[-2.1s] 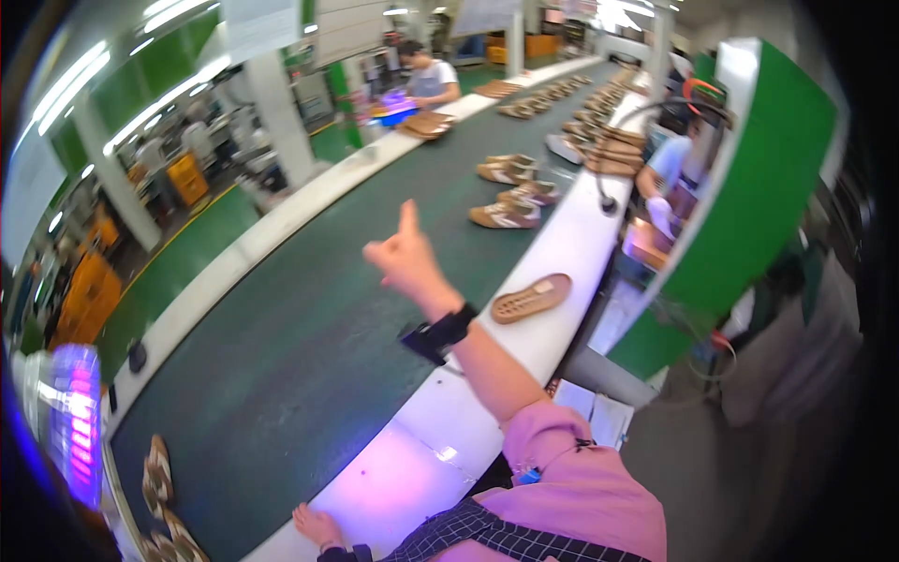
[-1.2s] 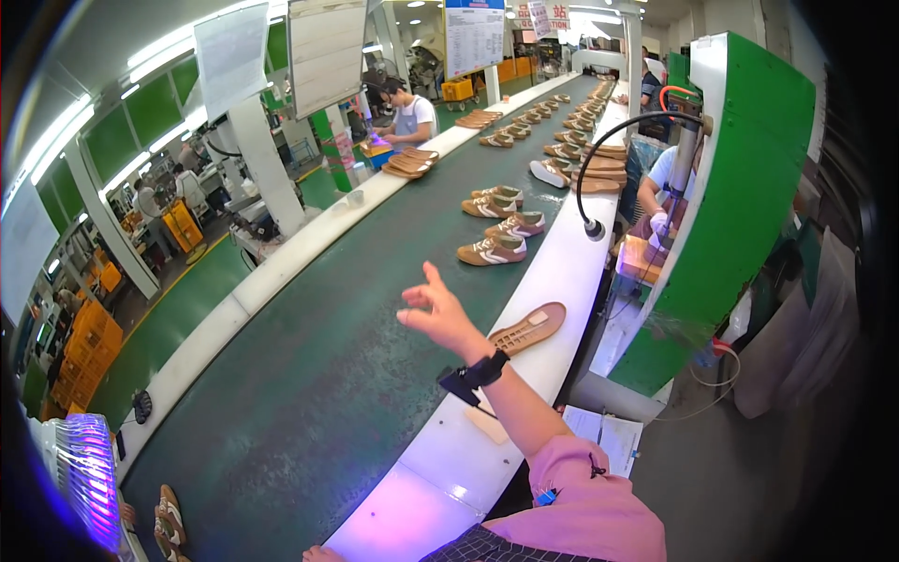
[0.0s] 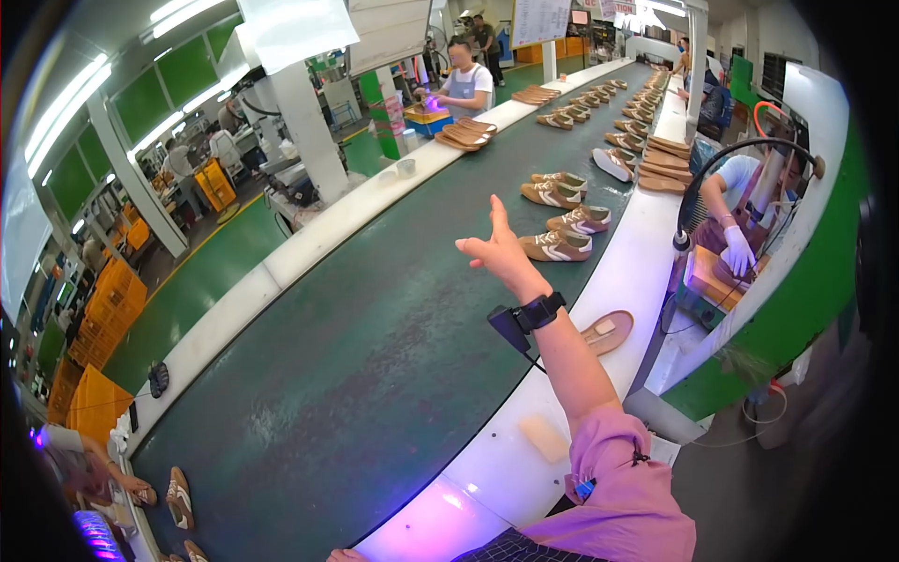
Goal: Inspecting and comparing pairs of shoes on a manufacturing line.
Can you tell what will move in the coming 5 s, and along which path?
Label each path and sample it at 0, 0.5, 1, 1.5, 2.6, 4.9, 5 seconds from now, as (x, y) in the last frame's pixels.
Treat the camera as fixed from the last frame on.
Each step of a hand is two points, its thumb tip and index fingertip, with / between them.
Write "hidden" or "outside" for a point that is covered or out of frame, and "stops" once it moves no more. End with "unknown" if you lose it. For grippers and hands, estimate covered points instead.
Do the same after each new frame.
right hand: (464, 243)/(498, 200) (437, 240)/(468, 204) (416, 216)/(448, 184) (405, 183)/(431, 142) (404, 359)/(410, 343) (452, 480)/(454, 448) (453, 480)/(454, 448)

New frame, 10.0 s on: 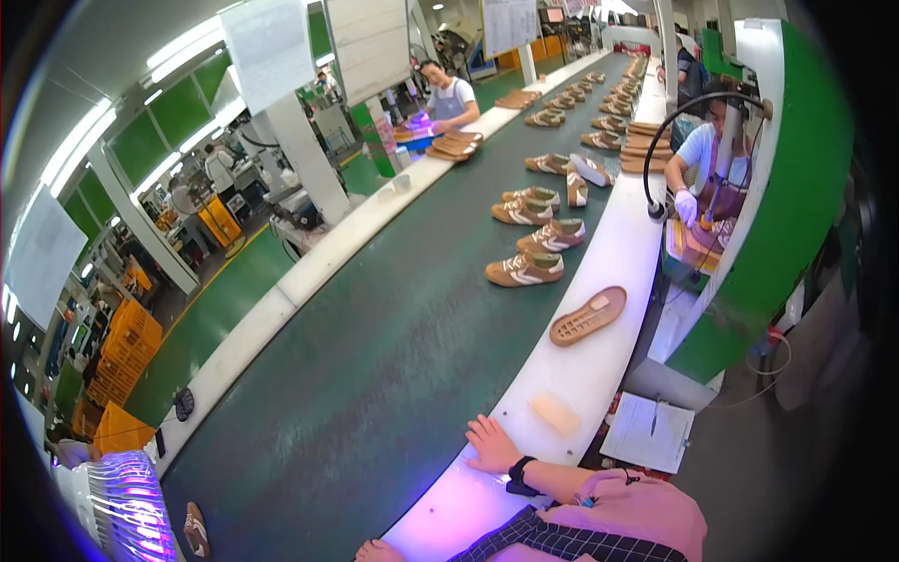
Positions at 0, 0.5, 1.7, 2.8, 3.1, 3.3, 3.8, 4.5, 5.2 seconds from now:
left hand: (374, 540)/(372, 545) (374, 543)/(370, 545) (372, 542)/(371, 548) (376, 542)/(373, 544) (383, 538)/(377, 542) (383, 533)/(375, 538) (383, 530)/(374, 535) (408, 538)/(375, 536) outside

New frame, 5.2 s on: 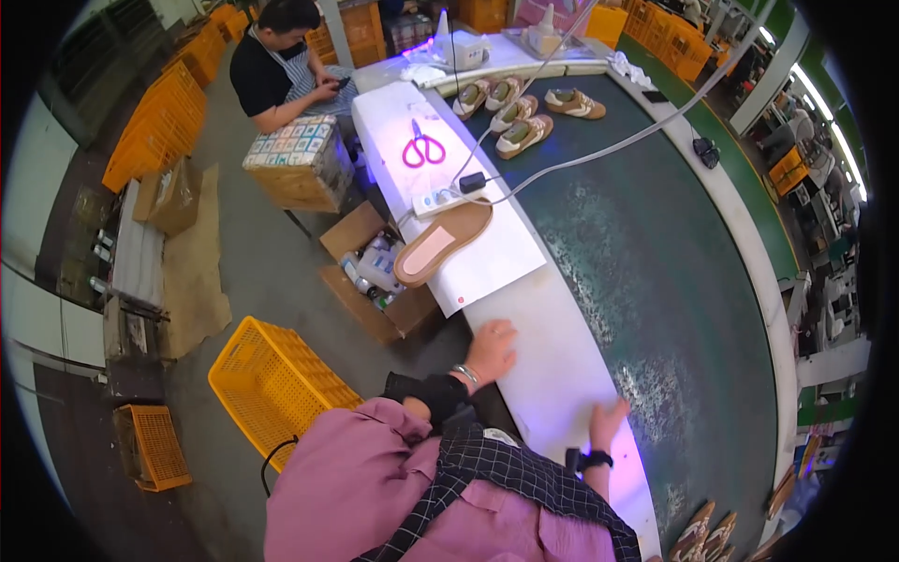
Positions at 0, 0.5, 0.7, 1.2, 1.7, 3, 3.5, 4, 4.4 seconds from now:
left hand: (511, 353)/(514, 333) (445, 298)/(445, 305) (444, 300)/(441, 305) (453, 304)/(452, 309) (460, 302)/(455, 295) (413, 334)/(415, 345) (407, 358)/(411, 371) (389, 381)/(394, 388) (387, 395)/(394, 405)
right hand: (596, 409)/(619, 400) (540, 369)/(563, 351) (533, 336)/(550, 327) (523, 271)/(534, 276) (511, 274)/(534, 257) (516, 258)/(544, 245) (508, 252)/(532, 237) (513, 268)/(539, 245) (522, 266)/(544, 244)

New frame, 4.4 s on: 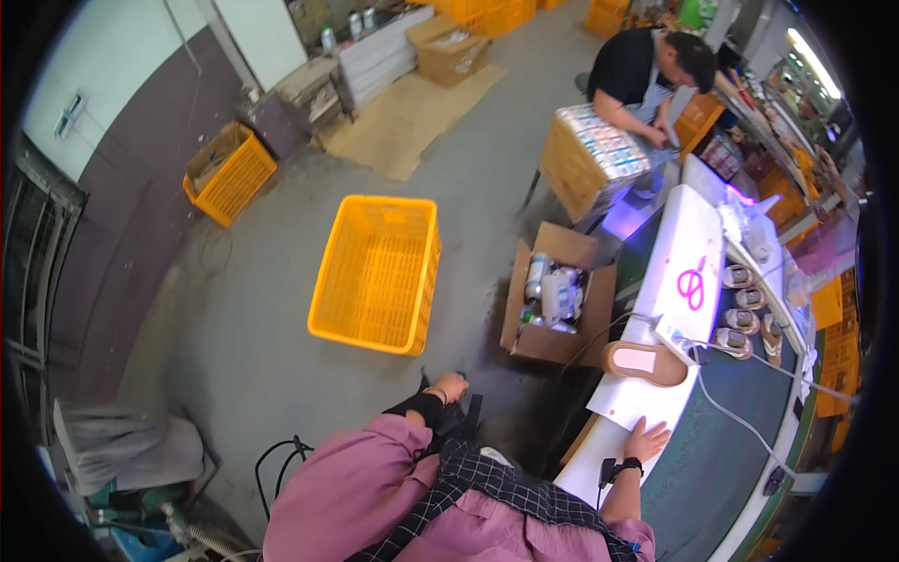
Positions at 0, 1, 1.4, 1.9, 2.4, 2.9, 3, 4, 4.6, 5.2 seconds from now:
hinged box lid with bamboo mat top: hidden hidden hidden (395, 490) (395, 490) (395, 490) (397, 490) (333, 453) (336, 476) (336, 476)
left hand: (468, 383)/(461, 393) (476, 360)/(473, 361) (563, 414)/(570, 410) (589, 448)/(608, 457) (596, 450)/(616, 459) (495, 470)/(499, 496) (443, 469)/(458, 483) (353, 434)/(353, 437) (382, 471)/(396, 500) (407, 459)/(433, 480)
right hand: (642, 423)/(666, 427) (587, 481)/(610, 488) (580, 477)/(604, 485) (588, 467)/(604, 480) (466, 441)/(456, 447) (388, 456)/(372, 463) (404, 468)/(379, 481) (318, 451)/(297, 446) (340, 460)/(330, 475) (376, 487)/(371, 492)

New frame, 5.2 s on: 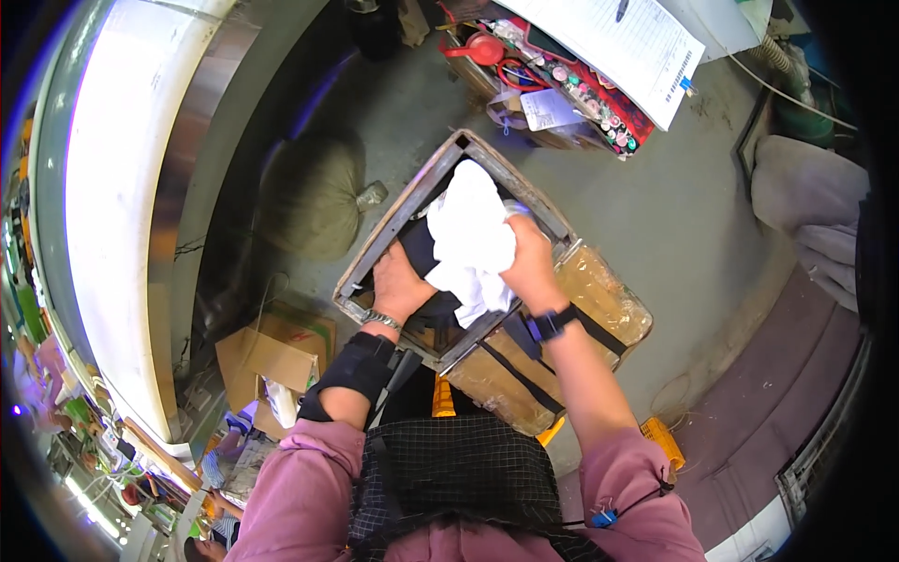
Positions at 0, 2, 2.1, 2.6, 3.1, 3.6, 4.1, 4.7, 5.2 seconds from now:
hinged box lid with bamboo mat top: (552, 341) (552, 341) (552, 341) (552, 341) (552, 341) (552, 341) (552, 341) (573, 331) (572, 358)
white cloth: (471, 239) (461, 414) (461, 414) (461, 414) (461, 414) (461, 414) (461, 414) (475, 414) (535, 247)
black zippered bag: (426, 274) (424, 326) (417, 326) (416, 324) stops
white plastic bag: hidden (485, 198) (476, 207) (466, 218) (452, 269) (456, 292) (428, 297) hidden hidden
left hand: (435, 274)/(388, 227) (419, 372)/(395, 349) (415, 371)/(391, 349) (412, 369)/(391, 346) (401, 346)/(367, 307) (450, 292)/(450, 251) (412, 302)/(413, 256) (456, 451)/(466, 435) (510, 250)/(518, 231)
right hand: (490, 248)/(504, 230) (483, 213)/(505, 196) (474, 223)/(498, 203) (473, 245)/(477, 235) (471, 304)/(471, 296) (460, 358)/(460, 344) (521, 318)/(550, 291) (606, 365)/(583, 354) (604, 421)/(596, 398)

